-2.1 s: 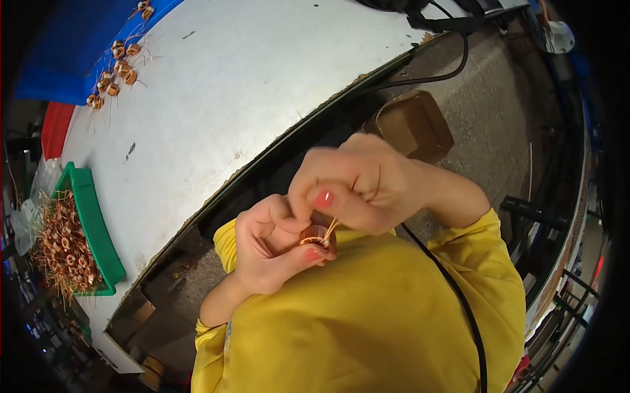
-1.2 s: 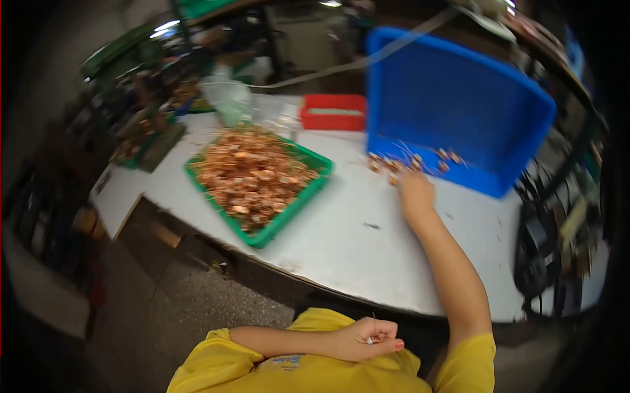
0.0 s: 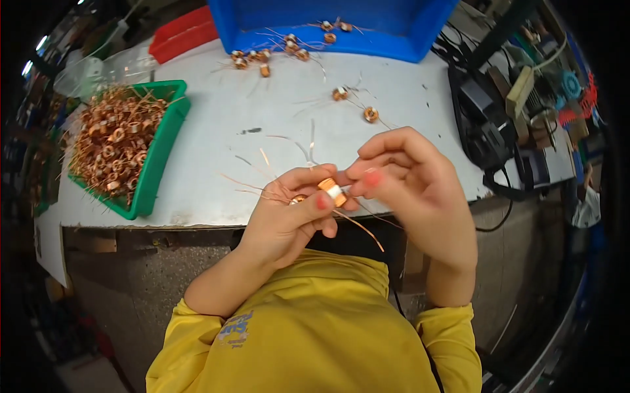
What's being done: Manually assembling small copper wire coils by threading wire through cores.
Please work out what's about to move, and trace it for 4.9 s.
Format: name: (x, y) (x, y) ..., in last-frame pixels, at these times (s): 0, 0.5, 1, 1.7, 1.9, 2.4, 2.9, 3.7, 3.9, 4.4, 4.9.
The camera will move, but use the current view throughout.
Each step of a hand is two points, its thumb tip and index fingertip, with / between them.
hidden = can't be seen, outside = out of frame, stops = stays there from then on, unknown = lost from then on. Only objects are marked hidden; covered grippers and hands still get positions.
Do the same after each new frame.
copper wire coil with white core: (298, 201) (312, 213) (320, 224) (318, 231) (323, 236) (333, 249) (312, 251) hidden hidden hidden hidden
copper wire coil with white core: (332, 192) (338, 213) (351, 224) (351, 233) (356, 236) (361, 253) (329, 258) hidden hidden hidden hidden
copper wire coil with white core: (370, 114) (370, 114) (370, 114) (370, 114) (370, 114) (370, 114) (370, 114) (405, 150) (419, 167) (373, 254) (338, 226)
left hand: (331, 201)/(337, 171) (326, 212)/(338, 195) (344, 223)/(350, 207) (345, 239)/(348, 226) (354, 242)/(354, 230) (363, 267)/(360, 254) (334, 269)/(328, 254) (351, 336)/(362, 335) (342, 273)/(352, 269) (348, 291)/(364, 270) (335, 237)/(346, 213)
right hand: (374, 186)/(377, 149) (340, 240)/(351, 165) (356, 243)/(375, 165) (348, 259)/(362, 180) (355, 256)/(373, 182) (358, 248)/(338, 227) (496, 207)/(493, 205) (407, 165)/(409, 138) (418, 206)/(428, 176) (374, 318)/(380, 312) (342, 268)/(354, 192)

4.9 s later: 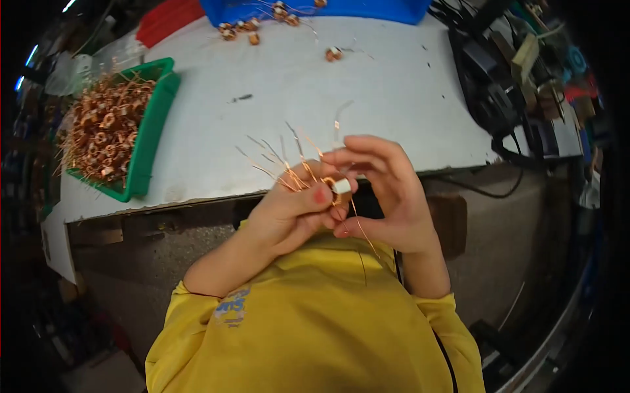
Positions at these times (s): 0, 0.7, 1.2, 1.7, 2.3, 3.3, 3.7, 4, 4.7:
copper wire coil with white core: hidden (307, 191) (312, 198) (312, 204) (313, 206) (297, 237) (296, 235) hidden hidden
copper wire coil with white core: hidden hidden (323, 198) (324, 204) (328, 208) (317, 239) (310, 233) hidden hidden
copper wire coil with white core: (337, 190) (339, 204) (355, 204) (352, 210) (352, 214) (344, 253) (335, 254) hidden hidden
copper wire coil with white core: (333, 54) (333, 54) (333, 54) (333, 54) (333, 54) (333, 54) (335, 60) (337, 58) (351, 62)
left hand: (327, 195)/(341, 169) (331, 205)/(339, 189) (343, 204)/(346, 188) (340, 212)/(346, 193) (348, 221)/(346, 208) (318, 275)/(344, 226) (331, 266)/(331, 247) (357, 239)/(334, 236) (233, 100)/(256, 133)
right hand: (339, 234)/(348, 144) (345, 232)/(360, 139) (348, 223)/(381, 141) (338, 240)/(359, 145) (338, 205)/(327, 174) (354, 70)/(348, 59) (345, 64)/(337, 54) (349, 59)/(343, 50) (367, 80)/(358, 52)

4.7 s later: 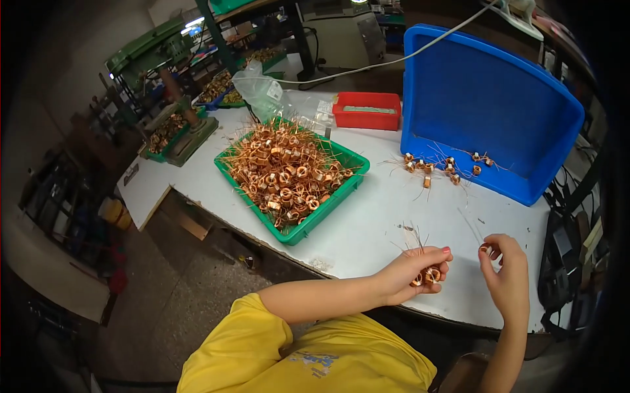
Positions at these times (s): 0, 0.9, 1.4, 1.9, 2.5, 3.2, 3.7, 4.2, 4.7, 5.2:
copper wire coil with white core: (487, 250) (451, 288) (443, 299) (447, 306) (453, 311) (455, 311) (445, 310) (468, 329) (465, 299) (457, 295)
left hand: (446, 247)/(446, 263) (444, 286)/(451, 279) (441, 295)/(449, 291) (443, 302)/(451, 299) (451, 306)/(458, 303) (454, 311)/(458, 305) (452, 324)/(459, 309) (462, 339)/(467, 327) (464, 295)/(464, 293) (457, 287)/(457, 288)
right hand: (488, 257)/(490, 245) (454, 297)/(456, 283) (449, 307)/(459, 284) (441, 320)/(465, 280) (446, 325)/(478, 282) (453, 322)/(475, 285) (453, 311)/(451, 300) (489, 318)/(486, 318) (529, 321)/(522, 322) (507, 320)/(499, 322)

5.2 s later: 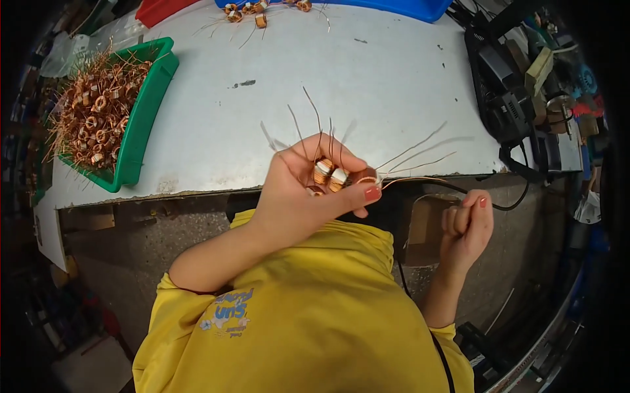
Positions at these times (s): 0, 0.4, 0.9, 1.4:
copper wire coil with white core: (366, 183) (358, 122) (360, 149) (325, 107)
left hand: (357, 167)/(360, 167) (341, 120)/(353, 103) (395, 171)/(397, 159) (362, 100)/(357, 105)
right hand: (484, 200)/(470, 204) (473, 200)/(456, 206) (460, 201)/(443, 210) (447, 195)/(430, 204)

